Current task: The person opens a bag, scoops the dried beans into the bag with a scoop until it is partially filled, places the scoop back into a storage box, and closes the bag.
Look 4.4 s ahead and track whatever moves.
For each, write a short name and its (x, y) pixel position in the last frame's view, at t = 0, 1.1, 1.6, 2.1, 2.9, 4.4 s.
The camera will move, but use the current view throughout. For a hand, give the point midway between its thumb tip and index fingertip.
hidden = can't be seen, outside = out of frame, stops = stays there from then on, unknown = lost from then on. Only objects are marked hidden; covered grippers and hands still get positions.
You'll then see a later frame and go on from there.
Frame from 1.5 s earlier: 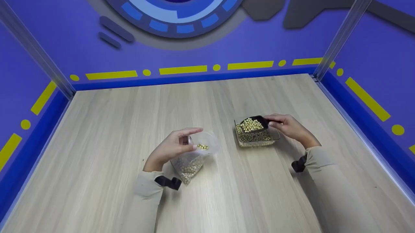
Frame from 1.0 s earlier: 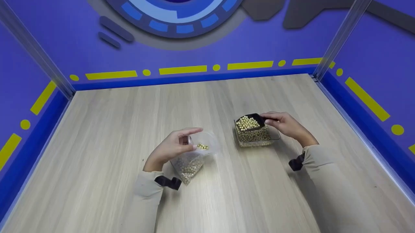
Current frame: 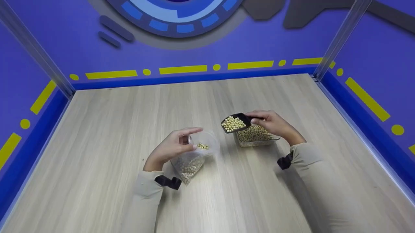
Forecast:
black plastic scoop: (237, 122) (222, 129) stops
right hand: (250, 121) (235, 126) stops

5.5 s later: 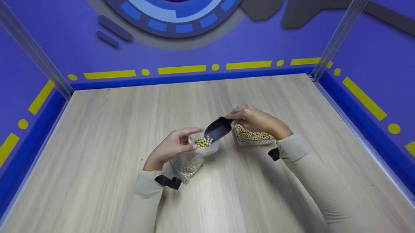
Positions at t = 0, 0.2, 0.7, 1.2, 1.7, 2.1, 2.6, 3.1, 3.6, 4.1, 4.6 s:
black plastic scoop: (219, 128) (219, 128) (220, 128) (223, 126) (227, 125) (234, 125) (241, 125) (247, 125) (253, 123) (261, 121) (262, 123)
right hand: (231, 123) (231, 123) (232, 122) (235, 122) (239, 122) (246, 123) (254, 124) (259, 123) (266, 121) (273, 119) (273, 122)

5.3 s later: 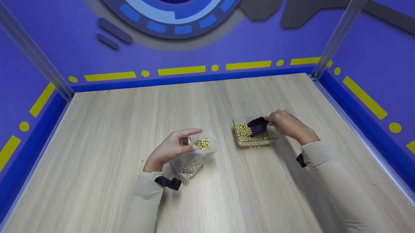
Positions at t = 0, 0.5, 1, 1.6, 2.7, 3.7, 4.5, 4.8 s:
black plastic scoop: (259, 125) (255, 126) (252, 128) (251, 128) (248, 128) (248, 128) (249, 126) (250, 124)
right hand: (268, 124) (265, 124) (262, 127) (261, 127) (259, 127) (261, 126) stops

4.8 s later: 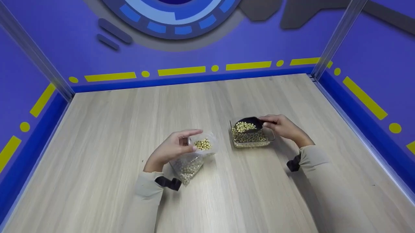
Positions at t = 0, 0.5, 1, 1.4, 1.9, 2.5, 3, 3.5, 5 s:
black plastic scoop: (250, 124) (245, 121) (235, 124) (228, 127) (222, 131) (220, 132) (219, 132) (218, 130) (219, 122)
left hand: (202, 143) (202, 142) (202, 142) (202, 142) (202, 142) (203, 142) (203, 142) (201, 140) (200, 134)
right hand: (262, 124) (257, 121) (248, 122) (241, 126) (235, 129) (233, 129) (233, 127) (230, 125) (231, 117)

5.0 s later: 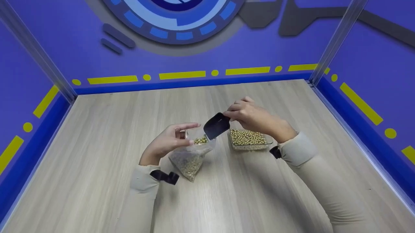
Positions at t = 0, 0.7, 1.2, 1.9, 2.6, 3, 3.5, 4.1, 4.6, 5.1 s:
black plastic scoop: (218, 125) (227, 120) (239, 126) (245, 131) stops
left hand: (199, 136) (198, 138) (197, 137) (192, 138) (193, 134) stops
right hand: (229, 120) (241, 122) (251, 127) (259, 130) (257, 134) (256, 131) (245, 125) (220, 138) (218, 142) (219, 137)

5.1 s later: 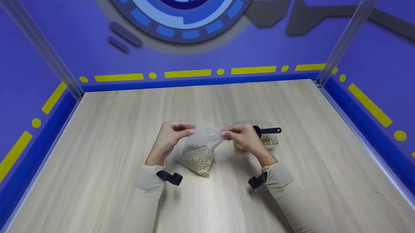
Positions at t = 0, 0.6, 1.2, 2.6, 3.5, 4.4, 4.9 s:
clear plastic zip bag: (200, 150) (209, 146) stops
left hand: (196, 131) (201, 130) (201, 131) (201, 133) (203, 133) (204, 134) (207, 133)
right hand: (224, 136) (231, 129) (232, 132) (232, 130) (229, 131) (227, 132) (226, 132)

